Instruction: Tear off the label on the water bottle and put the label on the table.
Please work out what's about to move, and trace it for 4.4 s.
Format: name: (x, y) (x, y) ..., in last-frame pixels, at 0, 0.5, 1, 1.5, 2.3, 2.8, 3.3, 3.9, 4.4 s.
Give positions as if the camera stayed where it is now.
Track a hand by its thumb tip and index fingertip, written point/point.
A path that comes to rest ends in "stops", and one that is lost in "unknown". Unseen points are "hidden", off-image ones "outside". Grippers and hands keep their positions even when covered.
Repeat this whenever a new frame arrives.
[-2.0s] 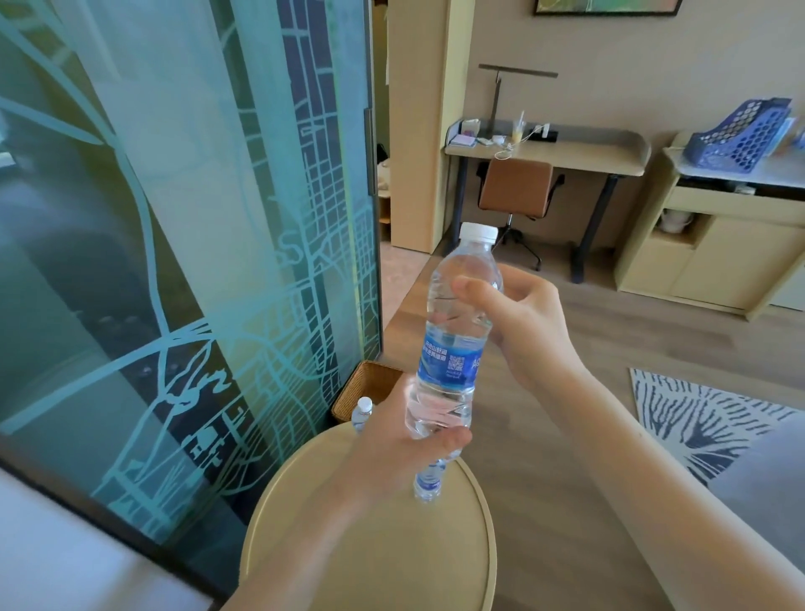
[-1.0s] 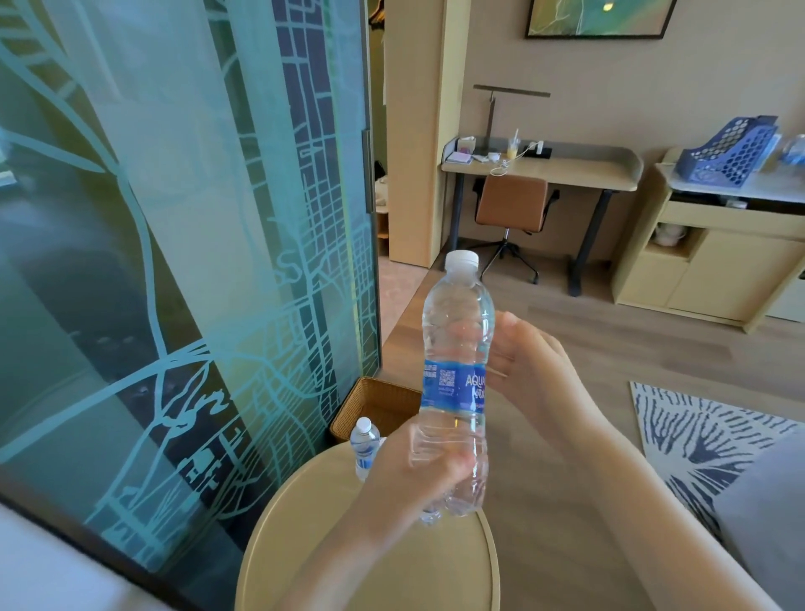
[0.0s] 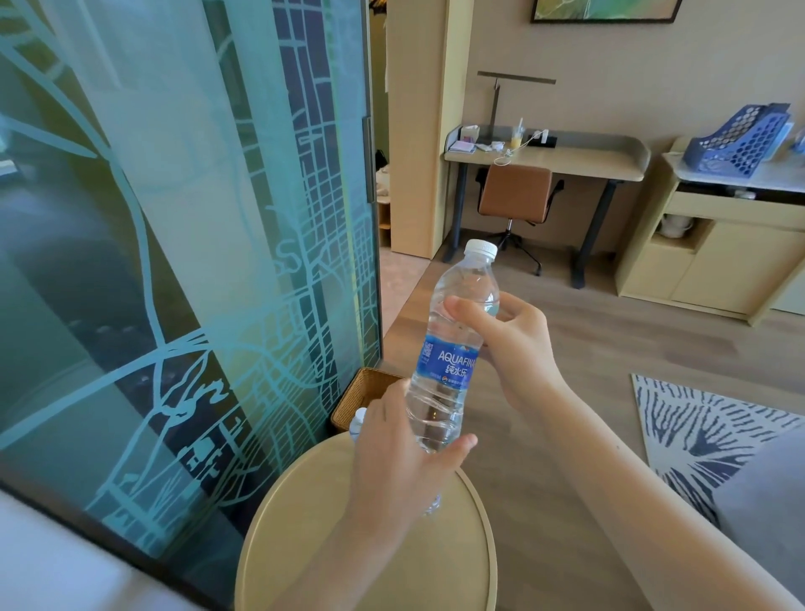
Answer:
clear plastic water bottle: (452, 350) (440, 348) (430, 356) (434, 374) (424, 380) (424, 378) (421, 376) (418, 361) (418, 328)
blue bottle label: (447, 363) (439, 358) (429, 360) (435, 381) (423, 388) (423, 385) (422, 383) (420, 367) (424, 334)
left hand: (474, 435)/(424, 382) (455, 436)/(453, 405) (428, 428)/(447, 423) (460, 446)/(455, 417) (444, 449)/(445, 418) (444, 443)/(444, 408) (446, 442)/(438, 412) (437, 433)/(430, 396) (438, 398)/(433, 363)
right hand: (449, 301)/(459, 294) (460, 307)/(459, 290) (450, 337)/(455, 294) (445, 359)/(459, 310) (430, 372)/(454, 338) (441, 376)/(445, 373) (449, 378)/(438, 382) (448, 358)/(438, 368) (462, 325)/(447, 338)

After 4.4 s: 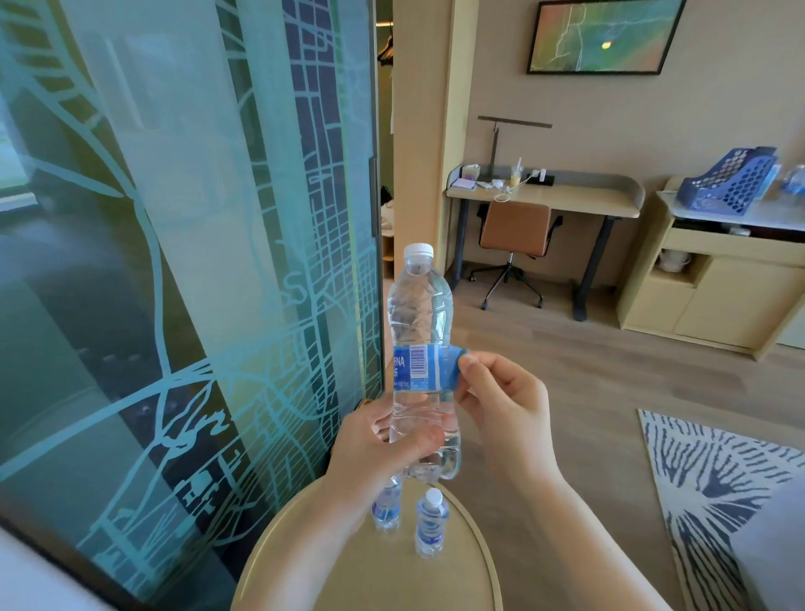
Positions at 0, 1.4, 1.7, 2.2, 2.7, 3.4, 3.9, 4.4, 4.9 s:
clear plastic water bottle: (423, 362) (408, 387) (416, 391) (415, 395) (410, 401) (430, 407) (443, 394) stops
blue bottle label: (428, 368) (417, 391) (417, 399) (416, 403) (414, 407) (430, 418) (441, 407) stops
left hand: (442, 432)/(436, 397) (423, 458)/(425, 431) (428, 463)/(434, 437) (427, 464)/(434, 437) (429, 476)/(427, 445) (444, 485)/(442, 447) (403, 408)/(402, 365) (423, 389)/(435, 369) (422, 388)/(419, 389)
right hand: (465, 359)/(450, 372) (462, 382)/(459, 385) (451, 385)/(448, 388) (449, 392)/(446, 394) (473, 327)/(460, 324) (414, 354)/(422, 344) (434, 338)/(434, 323) (443, 338)/(442, 327) (441, 340)/(441, 328)

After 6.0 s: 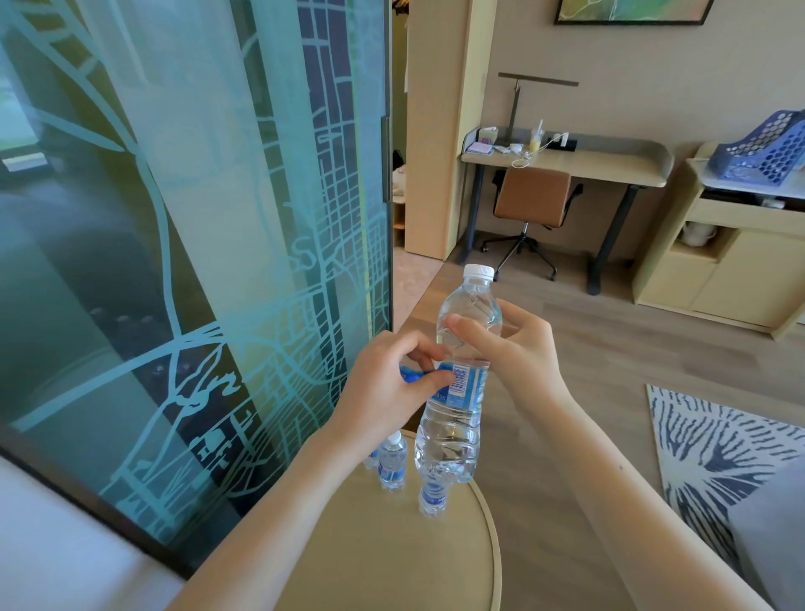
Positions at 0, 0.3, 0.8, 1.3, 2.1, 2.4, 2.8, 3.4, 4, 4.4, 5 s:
clear plastic water bottle: (459, 374) (467, 375) (462, 378) (470, 378) (421, 471) (418, 503) (413, 515) (426, 513) (465, 508) (472, 496) (471, 503)
blue bottle label: (453, 383) (452, 391) (449, 397) (415, 408) (353, 524) (329, 568) (349, 604) (349, 595) (337, 610) stops
left hand: (451, 374)/(447, 362) (442, 383)/(441, 385) (452, 389)/(445, 379) (434, 408)/(432, 406) (345, 502)/(343, 508) (325, 549)/(322, 555) (346, 586)/(338, 590) (343, 580)/(339, 561) (401, 572)/(394, 548) (405, 572)/(399, 550) (396, 573)/(388, 560)
right hand: (451, 318)/(457, 310) (458, 319)/(466, 312) (454, 321)/(461, 317) (463, 326)/(472, 320) (404, 465)/(427, 425) (405, 499)/(426, 460) (398, 514)/(421, 476) (411, 512)/(435, 476) (450, 509)/(476, 481) (458, 498)/(484, 473) (461, 493)/(498, 459)

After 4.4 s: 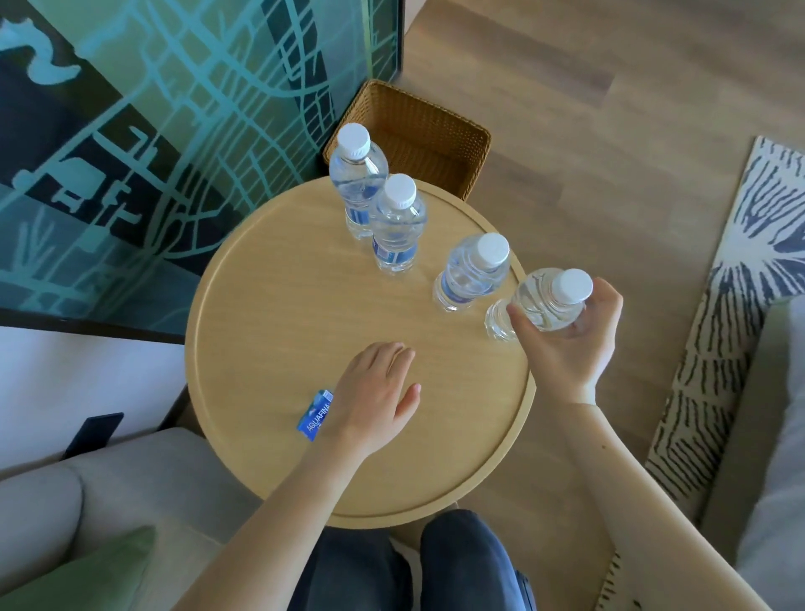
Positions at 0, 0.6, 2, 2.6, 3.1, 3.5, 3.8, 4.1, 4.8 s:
clear plastic water bottle: (470, 271) (470, 271) (459, 271) (537, 153) (746, 39) (746, 4) hidden hidden hidden
blue bottle label: (457, 285) (457, 285) (457, 285) (483, 214) (571, 159) (573, 132) (623, 64) outside outside
left hand: (408, 386)/(400, 358) (396, 395)/(385, 372) (376, 401)/(370, 377) (337, 355)/(329, 319) (350, 300)/(339, 242) (326, 240)/(326, 201) unknown
right hand: (509, 308)/(579, 278) (530, 313)/(617, 255) (454, 292)/(464, 239) (604, 128)/outside unknown

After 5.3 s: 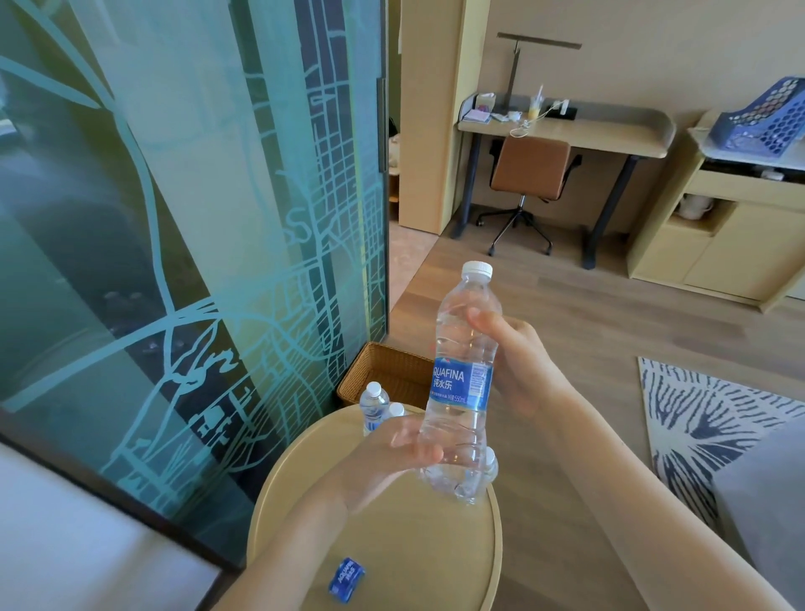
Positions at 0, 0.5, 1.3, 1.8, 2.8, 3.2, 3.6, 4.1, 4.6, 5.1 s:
left hand: (450, 446)/(476, 421) (481, 435)/(454, 411) (468, 442)/(475, 418) (466, 368)/(437, 360) (431, 368)/(439, 382) (433, 375)/(437, 365) (456, 386)/(447, 375) (414, 372)/(406, 359) (405, 372)/(393, 366) (395, 366)/(384, 360)
right hand: (466, 317)/(451, 323) (456, 312)/(466, 315) (465, 332)/(445, 336) (451, 333)/(454, 323) (456, 343)/(470, 333) (465, 342)/(471, 339) (456, 349)/(471, 332) (471, 332)/(468, 312) (484, 321)/(458, 327) (476, 337)/(458, 327)

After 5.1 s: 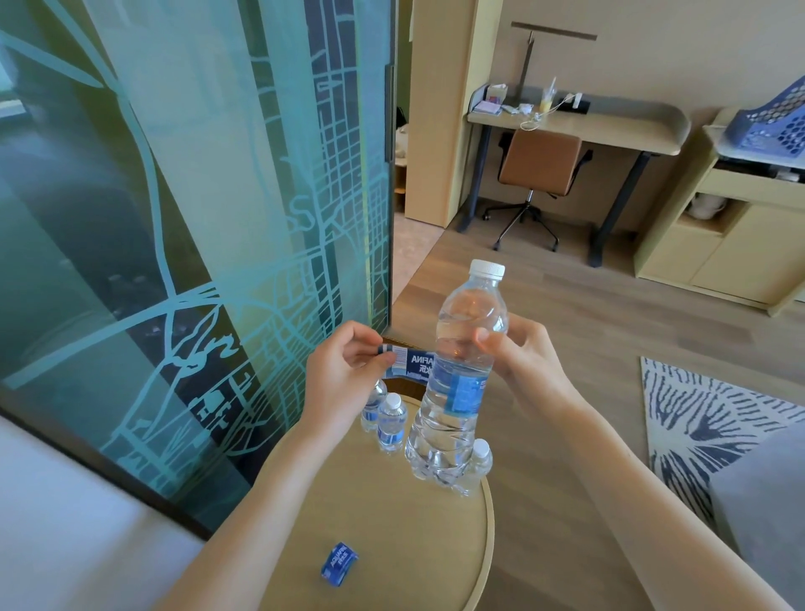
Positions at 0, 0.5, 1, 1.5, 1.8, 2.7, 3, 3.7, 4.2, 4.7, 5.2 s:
clear plastic water bottle: (460, 373) (447, 381) (468, 369) (466, 357) (466, 354) (444, 334) (442, 336) (444, 338) (447, 340) (433, 343) (433, 347)
blue bottle label: (443, 379) (438, 394) (451, 371) (455, 368) (455, 365) (435, 349) (434, 350) (433, 351) (438, 350) (432, 351) (435, 357)
left hand: (390, 356)/(379, 349) (407, 376)/(396, 367) (400, 369)/(394, 362) (483, 448)/(458, 380) (480, 444)/(463, 386) (453, 429)/(443, 371) (449, 424)/(443, 373) (444, 427)/(440, 369) (449, 431)/(448, 391) (431, 426)/(434, 392) (432, 430)/(431, 389)
right hand: (470, 329)/(453, 318) (464, 337)/(439, 334) (487, 322)/(461, 321) (483, 312)/(464, 313) (485, 308)/(464, 314) (458, 349)/(455, 319) (453, 349)/(446, 327) (458, 350)/(461, 329) (463, 351)/(464, 303) (461, 354)/(461, 307) (466, 355)/(457, 348)

